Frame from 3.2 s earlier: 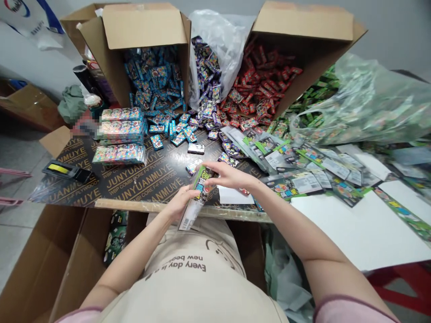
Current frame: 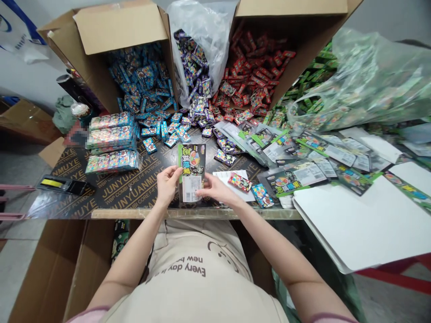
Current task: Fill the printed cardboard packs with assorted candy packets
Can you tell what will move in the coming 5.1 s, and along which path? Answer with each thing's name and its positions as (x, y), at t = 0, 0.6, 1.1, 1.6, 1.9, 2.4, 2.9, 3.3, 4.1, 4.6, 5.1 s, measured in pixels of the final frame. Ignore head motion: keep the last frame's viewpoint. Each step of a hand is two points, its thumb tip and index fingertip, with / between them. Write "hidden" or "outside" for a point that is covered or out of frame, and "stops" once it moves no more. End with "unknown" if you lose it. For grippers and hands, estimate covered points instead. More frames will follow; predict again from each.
printed cardboard pack in clear sleeve: (193, 172) (202, 179) (199, 187) (198, 187) (199, 191) (197, 194) (193, 192) (199, 191) (157, 189) (149, 192) (132, 190)
blue candy packet: (172, 140) (172, 140) (172, 140) (172, 140) (172, 140) (172, 140) (172, 140) (172, 140) (169, 141) (174, 154) (169, 159)
blue candy packet: (183, 135) (183, 135) (183, 135) (183, 135) (183, 135) (183, 135) (183, 135) (183, 135) (180, 133) (194, 140) (194, 140)
left hand: (183, 168)/(183, 170) (197, 178)/(196, 174) (190, 164)/(195, 163) (191, 173)/(194, 169) (196, 178)/(196, 175) (189, 190)/(197, 185) (188, 184)/(187, 181) (193, 185)/(197, 184) (138, 189)/(134, 186) (173, 199)/(176, 178) (158, 194)/(158, 170)
right hand: (195, 189)/(194, 178) (203, 177)/(203, 172) (214, 161)/(208, 159) (209, 173)/(205, 169) (207, 178)/(203, 175) (208, 188)/(202, 179) (204, 184)/(198, 177) (210, 182)/(204, 175) (169, 147)/(168, 130) (173, 162)/(167, 144) (176, 167)/(163, 151)

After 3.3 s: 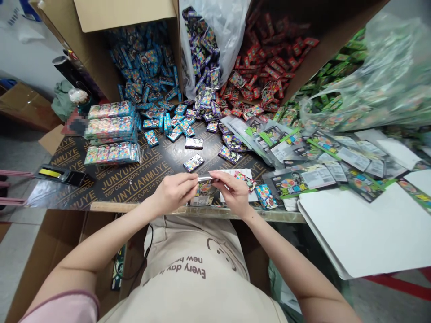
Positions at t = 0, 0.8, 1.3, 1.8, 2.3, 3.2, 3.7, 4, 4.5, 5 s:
printed cardboard pack in clear sleeve: (203, 191) (157, 184) (147, 186) (130, 184) (139, 186) (158, 187) (158, 186) (156, 186) stops
blue candy packet: (174, 134) (170, 133) (173, 148) (168, 152) (167, 163) (186, 187) hidden hidden hidden hidden
purple candy packet: (193, 162) (193, 162) (193, 162) (193, 162) (193, 162) (193, 162) (192, 165) (193, 172) (193, 180) (195, 173)
blue candy packet: (187, 129) (184, 126) (198, 135) stops
left hand: (196, 185)/(201, 184) (138, 184)/(134, 180) (174, 196)/(177, 175) (158, 189)/(159, 165) (161, 193)/(162, 168) (177, 196)/(182, 170) (176, 195)/(178, 172) (174, 195)/(174, 172) (173, 193)/(172, 170) (172, 189)/(170, 167)
right hand: (214, 182)/(209, 174) (171, 141)/(171, 123) (175, 157)/(169, 138) (178, 163)/(165, 146) (181, 169)/(162, 156) (187, 198)/(183, 175) (194, 171)/(189, 163) (194, 164)/(192, 161) (196, 171)/(193, 167) (194, 181)/(195, 157)

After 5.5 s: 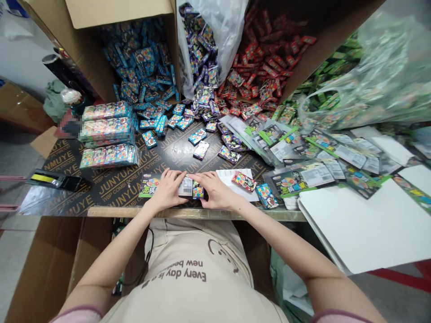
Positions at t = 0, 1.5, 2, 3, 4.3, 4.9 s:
printed cardboard pack in clear sleeve: (167, 187) (172, 178) (176, 181) (185, 181) (187, 182) (176, 185)
red candy packet: hidden (208, 155) (209, 179) hidden hidden hidden
left hand: (186, 198)/(188, 173) (205, 163)/(199, 158) (200, 184)/(193, 161) (187, 190)/(186, 165) (190, 189)/(190, 170) (227, 140)/(225, 139)
right hand: (201, 198)/(186, 176) (203, 170)/(207, 144) (209, 189)/(205, 166) (236, 146)/(240, 136) unknown

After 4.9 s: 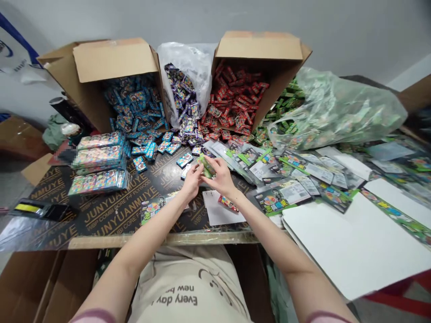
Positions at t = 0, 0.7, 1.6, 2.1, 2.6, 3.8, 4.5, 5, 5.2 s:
printed cardboard pack in clear sleeve: (160, 207) (166, 205) (179, 210) (179, 211) (180, 212) (184, 212) (175, 213) (181, 211) (173, 205)
green candy packet: (204, 164) (197, 194) hidden hidden hidden hidden hidden hidden hidden
green candy packet: (209, 169) (201, 173) stops
left hand: (205, 163)/(205, 163) (174, 217)/(175, 188) (169, 184)/(175, 186) (179, 188)/(176, 187) (181, 188)/(178, 190) (180, 190)/(187, 191) (181, 190)/(180, 192) (180, 189)/(181, 191) (165, 183)/(161, 188)
right hand: (202, 174)/(204, 155) (196, 205)/(195, 182) (187, 179)/(193, 172) (188, 183)/(188, 183) (186, 185)/(189, 186) (235, 186)/(238, 188) (181, 189)/(184, 188) (197, 177)/(196, 171) (225, 177)/(225, 177)

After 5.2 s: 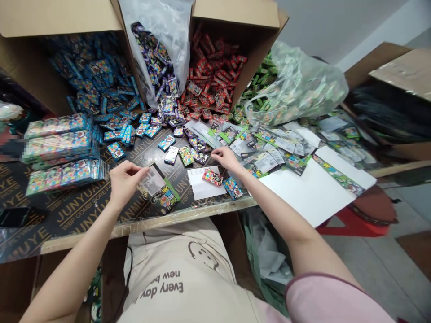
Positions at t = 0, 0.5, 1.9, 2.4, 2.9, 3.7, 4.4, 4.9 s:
printed cardboard pack in clear sleeve: (159, 188) (161, 193) (149, 205) (160, 199) (159, 196) (159, 197) (155, 202) (158, 206)
left hand: (147, 168)/(144, 173) (150, 183)/(149, 172) (168, 178)/(165, 176) (165, 186)/(165, 188) (165, 194)/(166, 192) (161, 196)/(160, 195) (156, 196)/(166, 192) (161, 195)/(159, 198)
right hand: (208, 156)/(208, 156) (209, 167)/(209, 171) (167, 173)/(172, 160) (178, 182)/(178, 172) unknown

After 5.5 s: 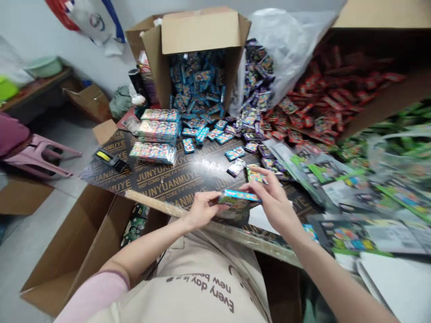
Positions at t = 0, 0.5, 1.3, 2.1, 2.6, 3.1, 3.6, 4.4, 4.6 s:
printed cardboard pack in clear sleeve: (236, 203) (157, 149) (164, 147) stops
printed cardboard pack in clear sleeve: hidden hidden (264, 146) (229, 207) (219, 216) (223, 203) (229, 190) (244, 201) (242, 203)
green candy packet: (255, 174) (257, 172) hidden hidden (268, 172) stops
left hand: (229, 203)/(230, 197) (161, 160)/(163, 152) (204, 156)/(195, 143) (238, 205)/(251, 201) (234, 203)/(246, 207) (233, 192)/(234, 192) (227, 175)/(225, 184) (238, 188)/(239, 182) (239, 177)/(241, 178)
right hand: (252, 178)/(251, 169) (255, 188)/(253, 183) (282, 166)/(279, 168) (248, 186)/(239, 186) (234, 199)/(245, 195) (245, 188)/(256, 166) (232, 205)/(228, 193) (251, 180)/(254, 181) (266, 181)/(251, 182)

